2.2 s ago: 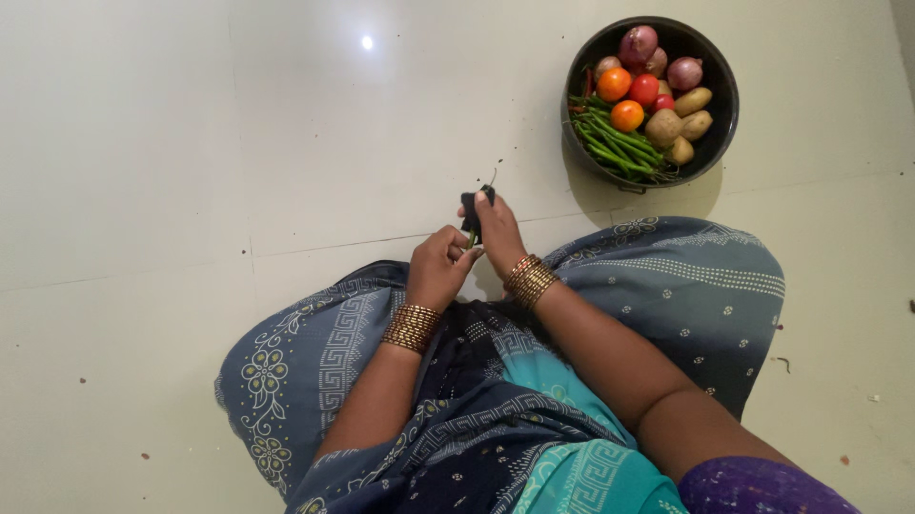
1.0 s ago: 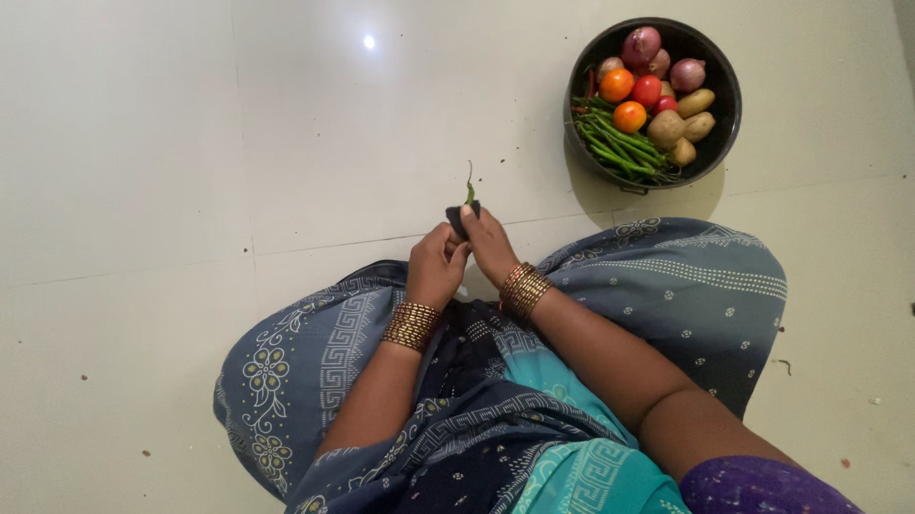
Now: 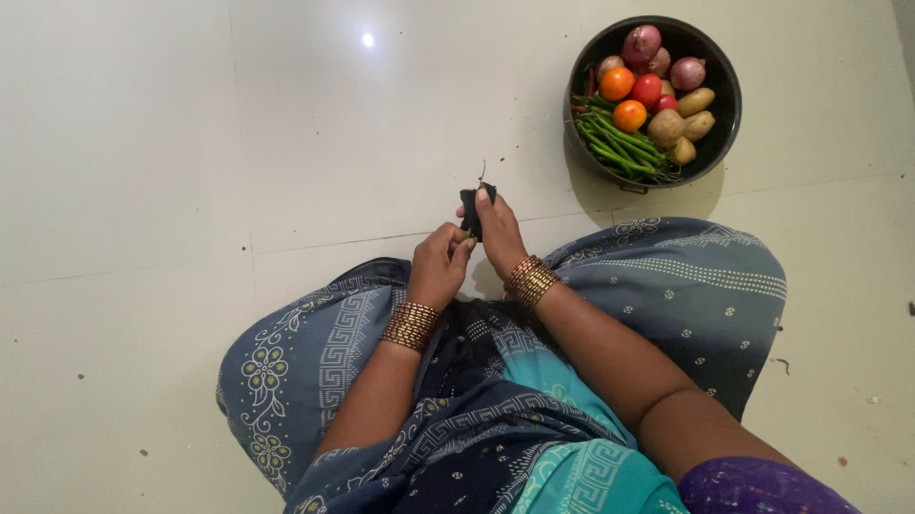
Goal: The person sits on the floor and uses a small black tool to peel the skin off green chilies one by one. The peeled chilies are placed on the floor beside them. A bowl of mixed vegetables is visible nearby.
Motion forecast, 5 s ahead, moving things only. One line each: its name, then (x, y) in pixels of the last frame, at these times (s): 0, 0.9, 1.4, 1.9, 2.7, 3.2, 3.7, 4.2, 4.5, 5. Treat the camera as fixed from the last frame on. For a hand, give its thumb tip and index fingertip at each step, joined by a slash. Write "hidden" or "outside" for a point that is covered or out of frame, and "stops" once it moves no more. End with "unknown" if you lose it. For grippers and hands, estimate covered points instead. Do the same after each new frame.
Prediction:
long curved green chili: (473, 226) (471, 195) (485, 187) (488, 188) (493, 187) (481, 191) (472, 194) (473, 223) (480, 193) (479, 192)
right hand: (483, 192)/(465, 205) (470, 203)/(452, 219) (486, 188)/(466, 203) (484, 191)/(466, 206) (490, 189)/(469, 208) (479, 197)/(460, 215) (473, 202)/(453, 219) (485, 195)/(467, 215) (476, 201)/(460, 217) (477, 201)/(460, 221)

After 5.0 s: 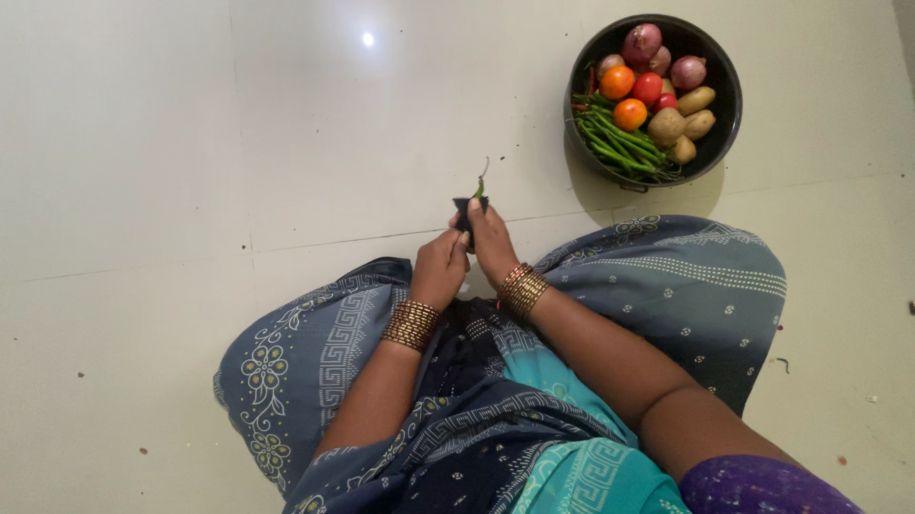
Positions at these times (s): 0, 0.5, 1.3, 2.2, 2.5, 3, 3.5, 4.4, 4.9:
long curved green chili: (479, 191) (474, 223) (468, 225) (476, 196) (491, 180) (480, 192) stops
left hand: (465, 235)/(467, 249) (469, 238)/(473, 246) (467, 234)/(466, 238) (460, 235)/(464, 227) (467, 239)/(468, 241) (461, 236)/(463, 234) (459, 235)/(460, 234) (460, 237)/(466, 236) (465, 236)/(471, 239)
right hand: (477, 201)/(460, 221) (492, 190)/(473, 210) (483, 194)/(465, 215) (472, 204)/(458, 223) (494, 187)/(473, 207) (478, 200)/(459, 216) (475, 204)/(457, 220) stops

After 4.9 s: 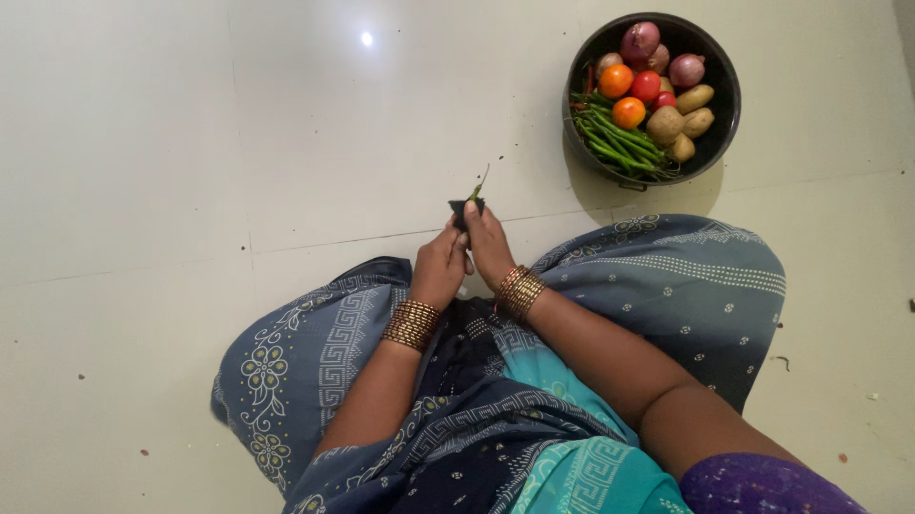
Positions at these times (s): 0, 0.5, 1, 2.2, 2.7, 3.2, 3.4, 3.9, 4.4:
long curved green chili: (475, 194) (472, 224) (466, 228) (471, 196) (473, 197) (460, 216) (406, 193) (286, 171) (279, 185)
small black pad tool: (463, 214) (475, 208) (470, 208) (460, 217) (461, 217) (473, 210) (466, 214) (456, 241) (448, 242)
left hand: (464, 234)/(470, 237) (471, 236)/(474, 245) (464, 233)/(470, 247) (459, 232)/(463, 234) (458, 232)/(460, 237) (448, 226)/(456, 235) (398, 216)/(409, 220) (282, 196)/(280, 196) (284, 200)/(280, 208)
right hand: (472, 203)/(455, 224) (487, 189)/(468, 209) (480, 191)/(463, 206) (469, 205)/(454, 219) (470, 205)/(454, 220) (481, 191)/(464, 205) (469, 201)/(471, 213) (455, 253)/(456, 223) (445, 253)/(447, 223)

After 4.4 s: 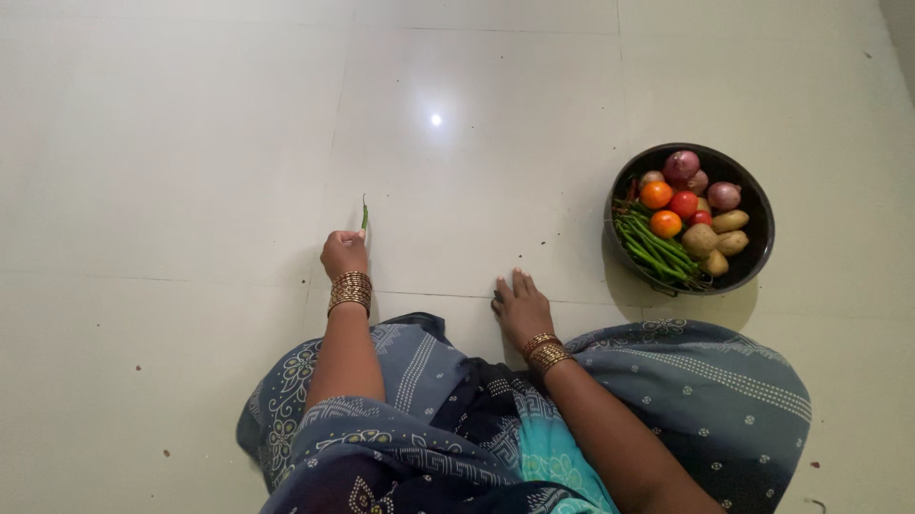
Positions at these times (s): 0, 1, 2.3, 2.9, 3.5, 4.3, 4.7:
long curved green chili: (365, 220) (368, 229) (403, 224) stops
small black pad tool: (499, 296) (501, 292) (670, 214) (638, 224) (734, 187) (548, 258) (532, 262)
straight green chili: hidden hidden hidden hidden (693, 208) (536, 289) (539, 245)
left hand: (362, 233)/(356, 240) (377, 241)/(360, 238) (507, 289)/(500, 282) (509, 290)/(501, 285) (508, 294)/(499, 291) (535, 305)/(531, 302) (527, 291)/(522, 291)
right hand: (495, 304)/(501, 278) (497, 299)/(502, 277) (664, 217)/(671, 208) (638, 230)/(645, 216) (741, 179)/(735, 173) (552, 252)/(539, 249) (536, 262)/(519, 264)

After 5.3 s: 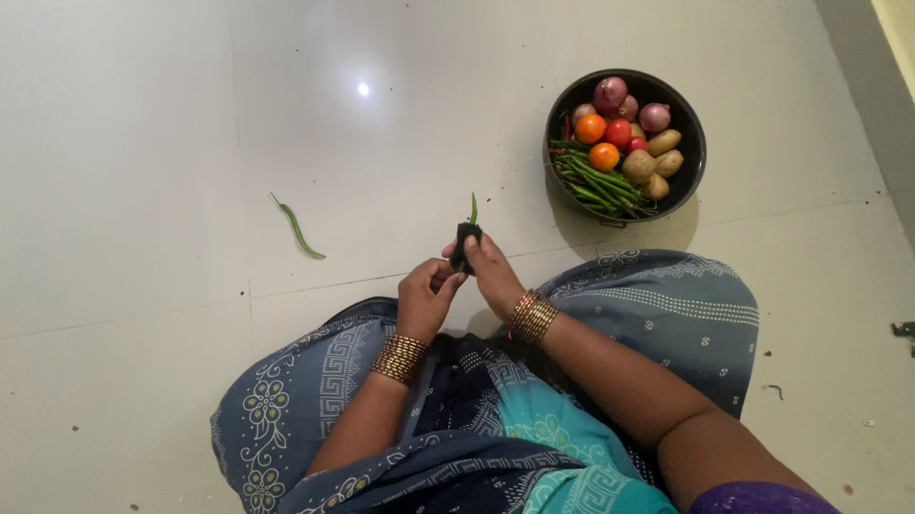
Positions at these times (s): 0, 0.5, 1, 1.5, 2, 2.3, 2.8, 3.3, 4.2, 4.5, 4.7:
small black pad tool: (465, 244) (483, 224) (484, 226) (465, 239) (477, 232) (471, 236) (468, 244) (489, 222) (471, 241) (483, 226) (494, 217)
straight green chili: (472, 221) (471, 260) (474, 260) (469, 235) (472, 255) (473, 241) (480, 224) (472, 252) (475, 235) (471, 256) (475, 252)
right hand: (473, 234)/(454, 247) (492, 213)/(474, 227) (494, 213)/(475, 226) (473, 229)/(455, 242) (486, 225)/(471, 233) (480, 228)/(465, 234) (478, 233)/(461, 240) (500, 213)/(483, 220) (482, 229)/(466, 236) (493, 215)/(476, 224) (504, 208)/(485, 216)

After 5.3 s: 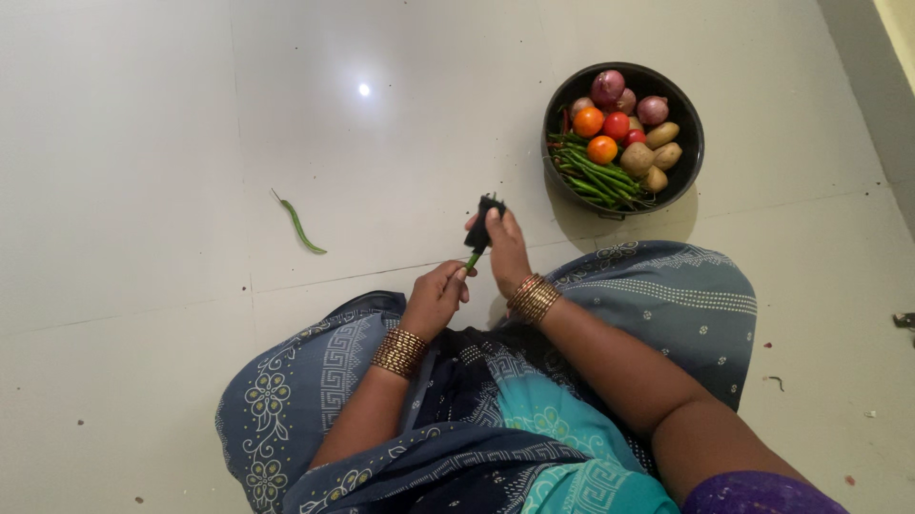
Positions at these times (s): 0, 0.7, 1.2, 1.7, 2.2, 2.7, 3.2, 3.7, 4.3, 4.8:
small black pad tool: (485, 221) (485, 219) (466, 235) (484, 218) (489, 215) (467, 234) (478, 229) (487, 219) (477, 229) (467, 240)
straight green chili: (475, 256) (478, 249) (479, 213) (471, 244) (474, 245) (470, 233) (472, 242) (472, 246) (473, 240) (477, 216)
right hand: (496, 209)/(477, 220) (498, 206)/(478, 220) (478, 221)/(459, 238) (496, 207)/(477, 218) (500, 203)/(480, 213) (476, 224)/(460, 235) (486, 217)/(470, 228) (497, 207)/(478, 220) (486, 215)/(470, 226) (475, 228)/(459, 239)

